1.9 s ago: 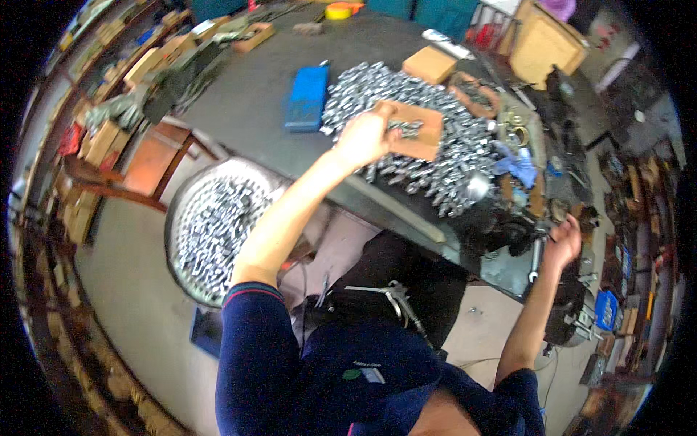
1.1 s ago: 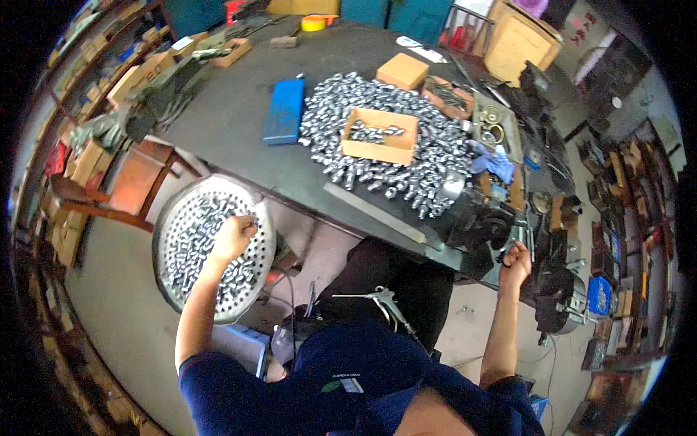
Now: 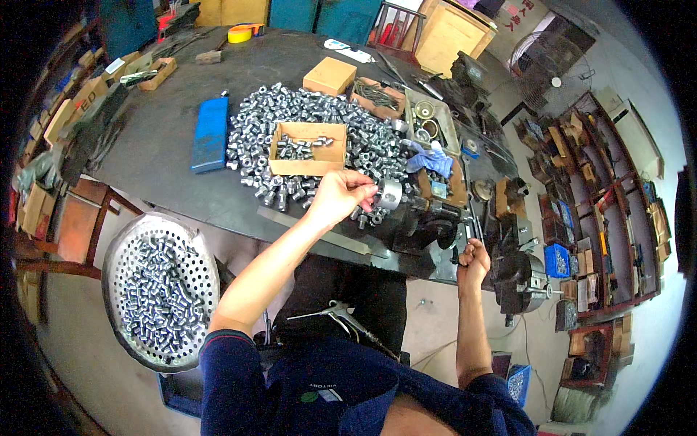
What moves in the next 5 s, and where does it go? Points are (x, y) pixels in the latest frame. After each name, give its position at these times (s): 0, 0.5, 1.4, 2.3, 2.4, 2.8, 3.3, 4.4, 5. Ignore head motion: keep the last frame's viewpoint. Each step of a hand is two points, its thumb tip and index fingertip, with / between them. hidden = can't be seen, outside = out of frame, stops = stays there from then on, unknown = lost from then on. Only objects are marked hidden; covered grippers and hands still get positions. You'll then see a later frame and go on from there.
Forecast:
metal hand crank: (461, 250) (460, 245) (459, 246) (460, 229) (456, 210) (473, 249) (452, 240) (472, 241) (455, 233)
small steel elbow fitting: (374, 191) (376, 190) (375, 193) (350, 151) (328, 144) hidden hidden hidden hidden
small steel elbow fitting: hidden hidden hidden hidden hidden hidden (196, 286) (376, 192) (374, 191)
left hand: (375, 190)/(376, 189) (376, 192)/(378, 186) (378, 184)/(368, 194) (357, 153)/(348, 163) (338, 143)/(328, 141) (200, 268)/(197, 257) (200, 283)/(193, 282) (373, 193)/(378, 188) (373, 193)/(377, 187)
right hand: (478, 244)/(471, 240) (479, 240)/(473, 237) (475, 239)/(468, 236) (463, 220)/(459, 217) (466, 200)/(461, 197) (494, 239)/(491, 232) (471, 235)/(464, 233) (493, 233)/(485, 230) (465, 225)/(459, 222)

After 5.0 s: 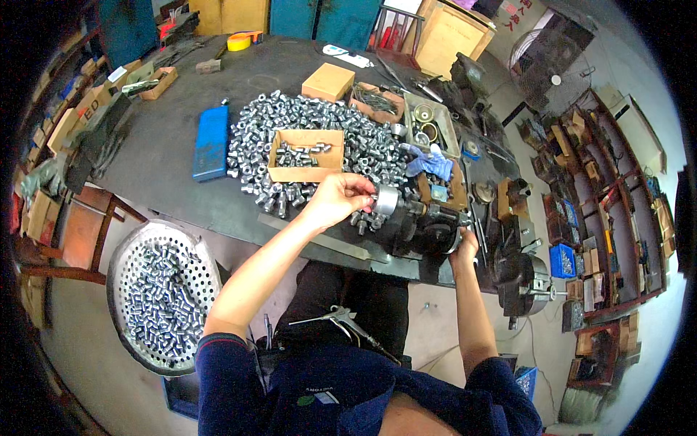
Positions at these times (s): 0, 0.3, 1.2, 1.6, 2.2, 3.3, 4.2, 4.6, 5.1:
metal hand crank: (456, 237) (456, 244) (460, 213) (460, 253) (455, 248) (455, 246) (469, 219) (460, 248) (477, 219)
small steel elbow fitting: (371, 197) (369, 198) (329, 156) hidden hidden hidden hidden hidden hidden
left hand: (371, 199)/(374, 193) (370, 199)/(373, 198) (339, 160)/(335, 160) (212, 262)/(209, 250) (201, 293)/(197, 296) (371, 194)/(373, 193) (376, 188)/(370, 206) (374, 189)/(365, 199) (371, 186)/(364, 203)
right hand: (467, 228)/(460, 225) (468, 236)/(461, 236) (473, 196)/(469, 193) (481, 242)/(474, 238) (472, 239)/(466, 237) (472, 241)/(466, 238) (483, 198)/(476, 194) (475, 242)/(469, 239) (498, 205)/(491, 202)

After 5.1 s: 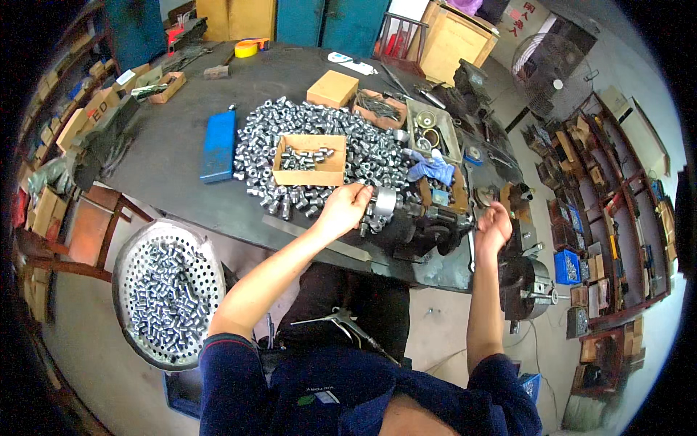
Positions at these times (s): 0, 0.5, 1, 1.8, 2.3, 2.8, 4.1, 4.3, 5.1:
metal hand crank: (478, 223) (468, 219) (460, 251) (456, 252) (458, 252) (457, 251) (462, 254) (474, 250) (463, 235)
small steel elbow fitting: (369, 197) (339, 158) hidden hidden hidden hidden hidden hidden hidden
small steel elbow fitting: hidden hidden hidden (222, 252) (347, 202) (373, 199) stops
left hand: (373, 190)/(366, 206) (348, 162)/(339, 168) (209, 268)/(207, 256) (227, 256)/(225, 249) (345, 207)/(349, 204) (373, 198)/(374, 196) (376, 194)/(368, 198) (376, 194)/(367, 200) (376, 190)/(366, 203)
right hand: (499, 209)/(492, 206) (482, 200)/(476, 197) (476, 244)/(471, 240) (473, 241)/(468, 240) (472, 244)/(467, 241) (473, 244)/(468, 241) (476, 250)/(472, 246) (493, 242)/(487, 240) (472, 221)/(465, 220)

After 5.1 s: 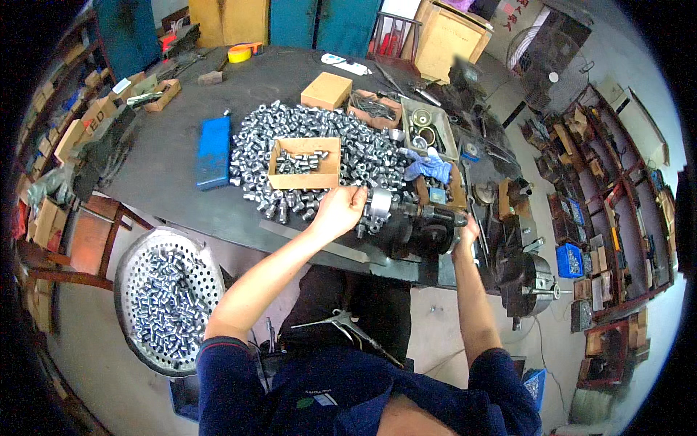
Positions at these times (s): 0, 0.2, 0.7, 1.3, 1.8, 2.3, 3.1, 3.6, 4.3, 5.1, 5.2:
metal hand crank: (458, 230) (466, 213) (451, 247) (457, 252) (454, 252) (454, 252) (456, 250) (472, 219) (452, 244) (458, 230) (457, 215)
small steel elbow fitting: hidden hidden hidden hidden hidden (229, 259) (364, 199) (363, 201) (364, 200) (333, 166) (321, 160)
left hand: (367, 190)/(357, 204) (357, 189)/(347, 203) (301, 165)/(293, 155) (198, 300)/(197, 302) (201, 303)/(195, 303) (226, 267)/(227, 254) (362, 201)/(366, 196) (362, 196)/(357, 206) (366, 193)/(359, 202) (342, 165)/(333, 173) (329, 159)/(320, 158)
right hand: (467, 216)/(460, 215) (485, 194)/(478, 190) (470, 238)/(464, 235) (474, 241)/(468, 236) (471, 243)/(465, 239) (471, 244)/(465, 240) (474, 246)/(468, 242) (494, 199)/(486, 196) (465, 234)/(459, 231) (467, 218)/(462, 216) (470, 200)/(464, 197)

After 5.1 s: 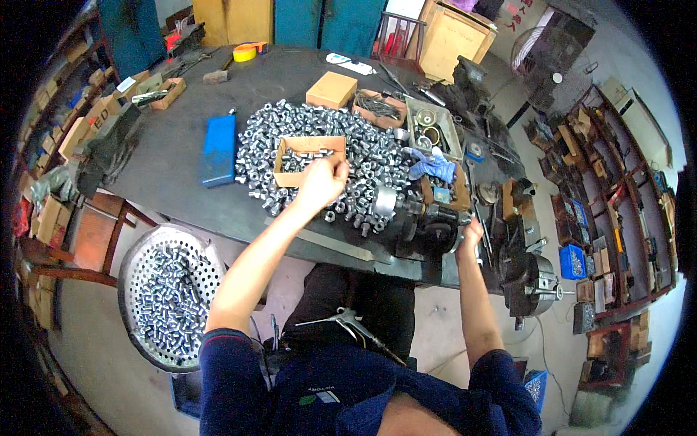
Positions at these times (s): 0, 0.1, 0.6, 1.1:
metal hand crank: (462, 230) (461, 215) (460, 255) (456, 248)
small steel elbow fitting: (339, 166) (326, 159) hidden hidden
left hand: (347, 165)/(338, 172) (335, 158)/(325, 157) (202, 295)/(198, 288) (203, 314)/(204, 309)
right hand: (470, 218)/(466, 216) (474, 200)/(468, 197) (481, 243)/(474, 237) (475, 240)/(469, 235)

